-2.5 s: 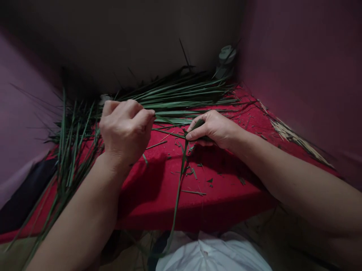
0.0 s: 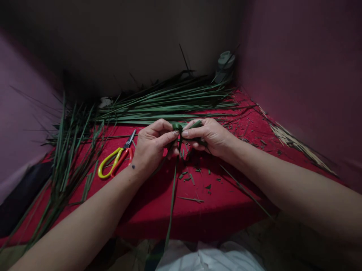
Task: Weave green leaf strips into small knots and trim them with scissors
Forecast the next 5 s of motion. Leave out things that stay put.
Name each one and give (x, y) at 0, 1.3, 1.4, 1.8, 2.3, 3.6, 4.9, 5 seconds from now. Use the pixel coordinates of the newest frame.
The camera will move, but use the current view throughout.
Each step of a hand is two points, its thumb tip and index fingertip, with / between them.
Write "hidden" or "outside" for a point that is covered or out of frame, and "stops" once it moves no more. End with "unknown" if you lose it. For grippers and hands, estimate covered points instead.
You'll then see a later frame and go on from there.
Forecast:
woven green leaf knot with trailing strips: (180, 132) (189, 119) (188, 121) (184, 126) (183, 130) (179, 135) stops
left hand: (180, 134)/(173, 136) (182, 141)/(185, 142) (185, 140)/(191, 134) (184, 131)/(184, 138) (188, 142)/(185, 143) (181, 140)/(183, 137) (181, 143)/(180, 144) (181, 142)/(179, 144)
right hand: (182, 136)/(186, 133) (192, 120)/(188, 109) (190, 123)/(186, 112) (187, 126)/(183, 115) (184, 129)/(183, 117) (180, 138)/(183, 128) (180, 136)/(183, 132) (181, 135)/(184, 131)

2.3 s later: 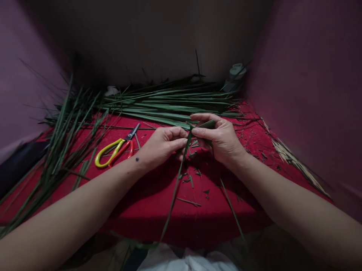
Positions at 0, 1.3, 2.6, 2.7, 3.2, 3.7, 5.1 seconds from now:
woven green leaf knot with trailing strips: (191, 130) (185, 135) (186, 137) (186, 137) (188, 132) stops
left hand: (194, 143)/(190, 144) (187, 140)/(189, 138) (186, 143)/(184, 144) (187, 143)/(184, 143) (190, 138)/(186, 137) (188, 136)/(186, 138) (189, 138)/(186, 133)
right hand: (193, 130)/(192, 118) (187, 138)/(189, 129) (186, 136)/(189, 133) (187, 135)/(190, 132) (189, 134)/(192, 130) (187, 137)/(189, 131) (189, 133)/(192, 130)

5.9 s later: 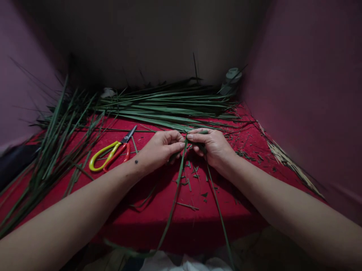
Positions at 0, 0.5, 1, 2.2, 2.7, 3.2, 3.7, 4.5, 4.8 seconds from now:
left hand: (190, 144)/(185, 147) (187, 138)/(181, 140) (186, 141)/(180, 143) (183, 136)/(179, 140) (186, 141)/(180, 144) (184, 138)/(186, 139) (187, 142)/(186, 145) (188, 145)/(184, 152) (185, 142)/(188, 136)
right hand: (188, 135)/(192, 134) (191, 132)/(191, 125) (191, 134)/(193, 134) (187, 141)/(182, 133) (183, 140)/(184, 145) (187, 133)/(188, 130) (188, 135)/(192, 136) stops

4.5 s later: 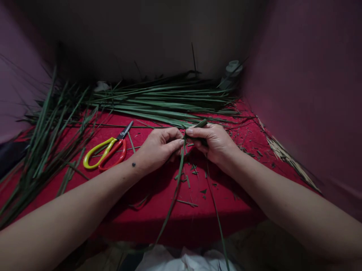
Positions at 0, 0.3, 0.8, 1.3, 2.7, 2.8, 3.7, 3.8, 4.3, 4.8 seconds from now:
left hand: (187, 141)/(183, 148) (184, 138)/(187, 132) (186, 142)/(186, 148) (189, 139)/(184, 138) (182, 130)/(184, 134) (183, 129)/(183, 134) (185, 135)/(181, 138) (184, 131)/(182, 129) (181, 138)/(183, 136) (176, 133)/(175, 132)
right hand: (187, 131)/(192, 132) (188, 130)/(191, 132) (187, 133)/(191, 133) (185, 133)/(191, 131) (186, 130)/(190, 133) (186, 130)/(191, 133) (185, 132)/(192, 136) (185, 134)/(191, 137) (184, 140)/(190, 145) (185, 139)/(193, 141)

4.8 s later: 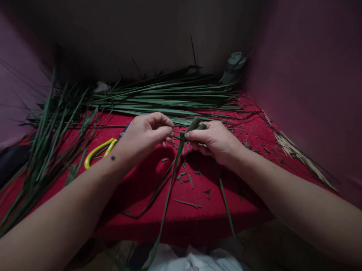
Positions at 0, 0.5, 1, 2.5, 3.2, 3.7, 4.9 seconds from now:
woven green leaf knot with trailing strips: (183, 136) (185, 128) (184, 131) (179, 141) (179, 140) stops
left hand: (176, 132)/(175, 131) (185, 144)/(185, 152) (183, 138)/(183, 145) (179, 137)/(178, 138) (179, 135)/(177, 137) (175, 131)/(178, 133) (177, 137)/(182, 135)
right hand: (186, 138)/(195, 140) (188, 127)/(197, 132) (186, 130)/(192, 133) (183, 143)/(186, 146) (184, 140)/(184, 149) (185, 144)/(180, 144) (176, 140)/(179, 142)

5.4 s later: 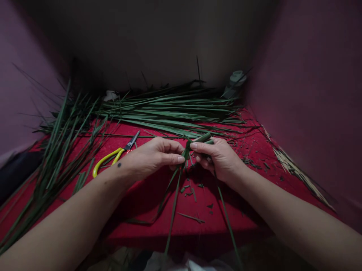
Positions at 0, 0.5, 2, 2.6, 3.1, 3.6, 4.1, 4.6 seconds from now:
woven green leaf knot with trailing strips: (188, 146) (193, 140) (192, 144) (192, 147) (193, 145) (192, 145) (191, 147) (192, 148)
left hand: (187, 159)/(189, 163) (190, 159)/(183, 167) (190, 152)/(192, 143) (193, 157)/(193, 159) (189, 154)/(189, 154) (188, 155)/(192, 154) (188, 157)/(191, 158) (190, 160)/(191, 162)
right hand: (191, 144)/(197, 150) (195, 140)/(198, 143) (194, 142)/(193, 144) (192, 144)/(193, 148) (197, 134)/(192, 143) (192, 145)/(196, 148) stops

